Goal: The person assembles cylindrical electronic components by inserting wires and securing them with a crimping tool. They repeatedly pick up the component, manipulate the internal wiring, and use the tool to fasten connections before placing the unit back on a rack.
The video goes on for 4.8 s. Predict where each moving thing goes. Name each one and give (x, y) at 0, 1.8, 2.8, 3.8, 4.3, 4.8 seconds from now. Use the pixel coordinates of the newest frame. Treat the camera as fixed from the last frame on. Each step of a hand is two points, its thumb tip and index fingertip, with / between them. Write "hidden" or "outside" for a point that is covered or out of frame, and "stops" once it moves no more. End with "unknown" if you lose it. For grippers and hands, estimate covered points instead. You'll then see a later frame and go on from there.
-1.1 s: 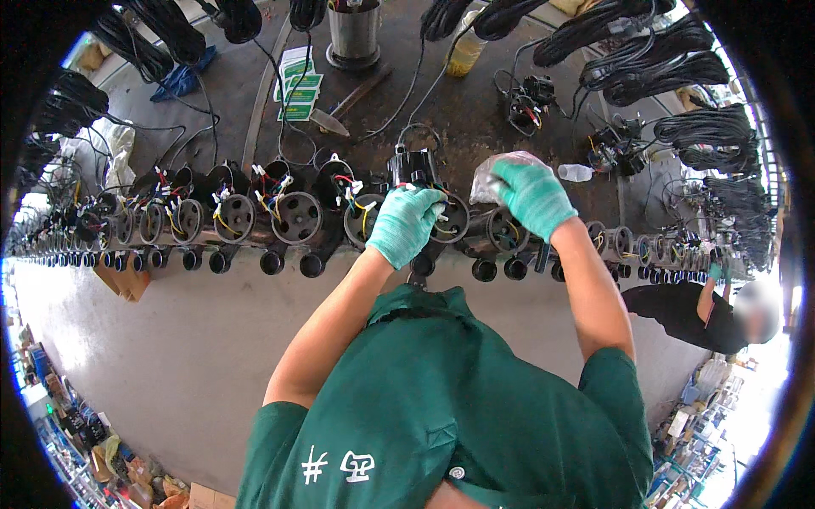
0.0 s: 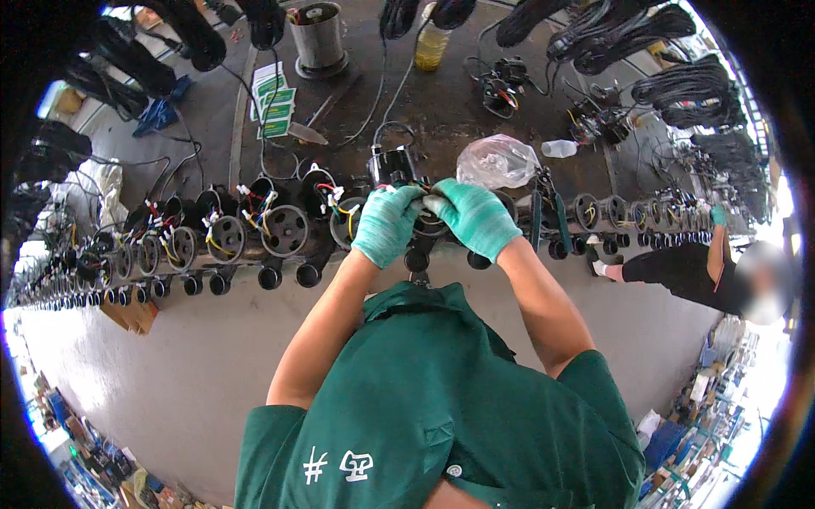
crimping pliers with dark green handles: (548, 206) (432, 227) (437, 227) (546, 203) (552, 213) (552, 213)
right hand: (437, 199)/(449, 192) (434, 255)/(446, 215) (441, 253)/(449, 214) (538, 202)/(560, 182) (427, 187)/(430, 187) (424, 202)/(427, 196)

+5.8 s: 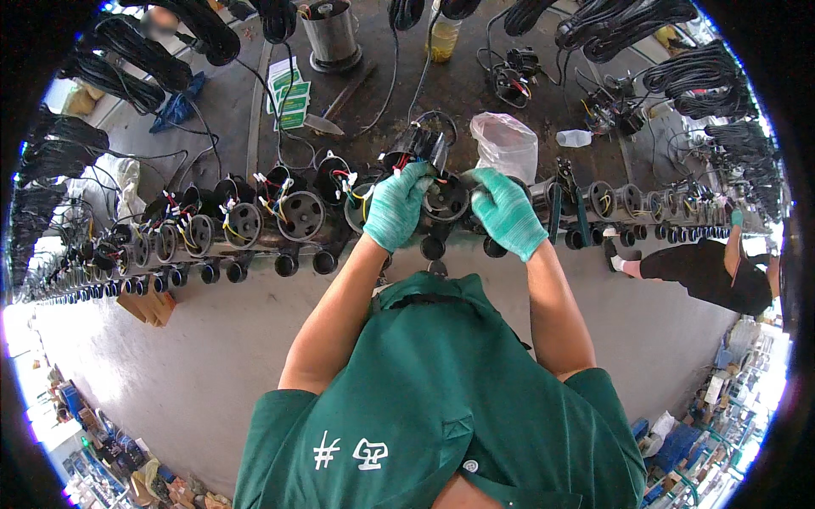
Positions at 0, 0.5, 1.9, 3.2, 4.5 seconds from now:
left hand: (425, 181)/(426, 171) (434, 187)/(434, 179) (438, 193)/(442, 181) stops
right hand: (470, 196)/(467, 177) (440, 218)/(448, 198) (456, 196)/(459, 188) (453, 198)/(451, 189) (456, 196)/(452, 185)

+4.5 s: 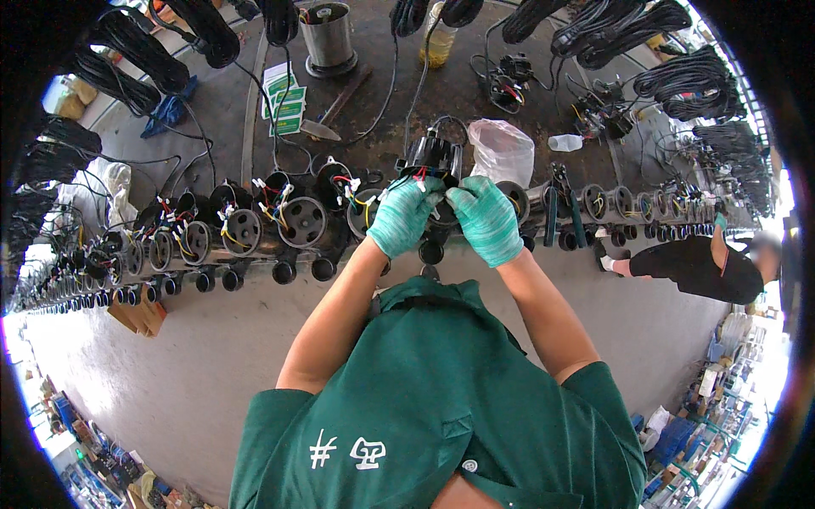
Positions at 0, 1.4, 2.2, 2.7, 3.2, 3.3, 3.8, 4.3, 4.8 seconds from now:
crimping pliers with dark green handles: (562, 202) (562, 202) (562, 202) (562, 202) (557, 199) (557, 200) (475, 223) (461, 217) (460, 217)
left hand: (436, 198)/(441, 187) (429, 205)/(433, 199) (435, 196)/(439, 192) (431, 201)/(424, 203) (434, 196)/(436, 190) stops
right hand: (457, 200)/(453, 190) (480, 157)/(479, 152) (467, 198)/(467, 186) (451, 200)/(459, 195) (541, 228)/(569, 187) (542, 234)/(569, 189) (476, 257)/(484, 204) (460, 249)/(470, 198) (455, 252)/(469, 199)

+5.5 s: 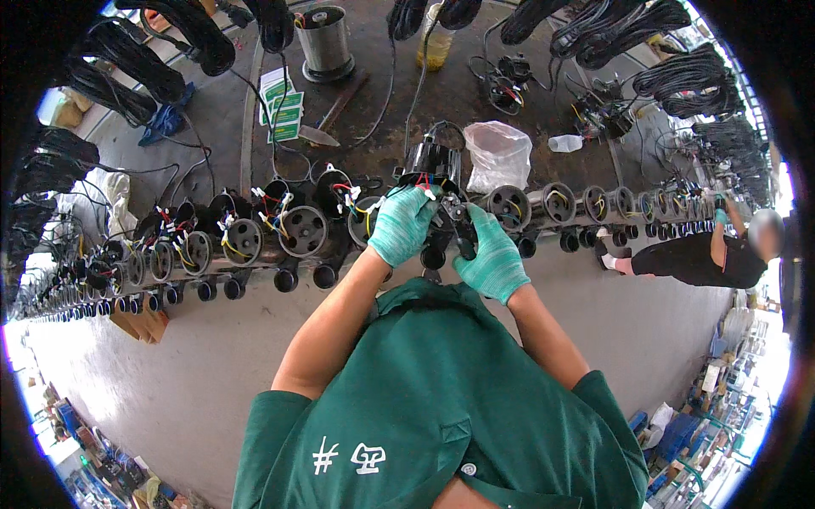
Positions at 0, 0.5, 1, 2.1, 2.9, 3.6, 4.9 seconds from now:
crimping pliers with dark green handles: (461, 225) (463, 225) (458, 224) (592, 191) (601, 227) stops
green work glove: hidden hidden hidden hidden (421, 284) (408, 283) (447, 240)
left hand: (432, 205)/(435, 193) (432, 209)/(435, 198) (428, 207)/(433, 195) (402, 181)/(404, 170) (462, 291)/(483, 263) (413, 274)/(443, 263) (378, 337)/(379, 329)
right hand: (461, 252)/(470, 205) (469, 252)/(474, 205) (459, 251)/(467, 205) (575, 192)/(584, 175) (515, 231)/(513, 231) (471, 232)/(478, 232) (455, 203)/(453, 214)

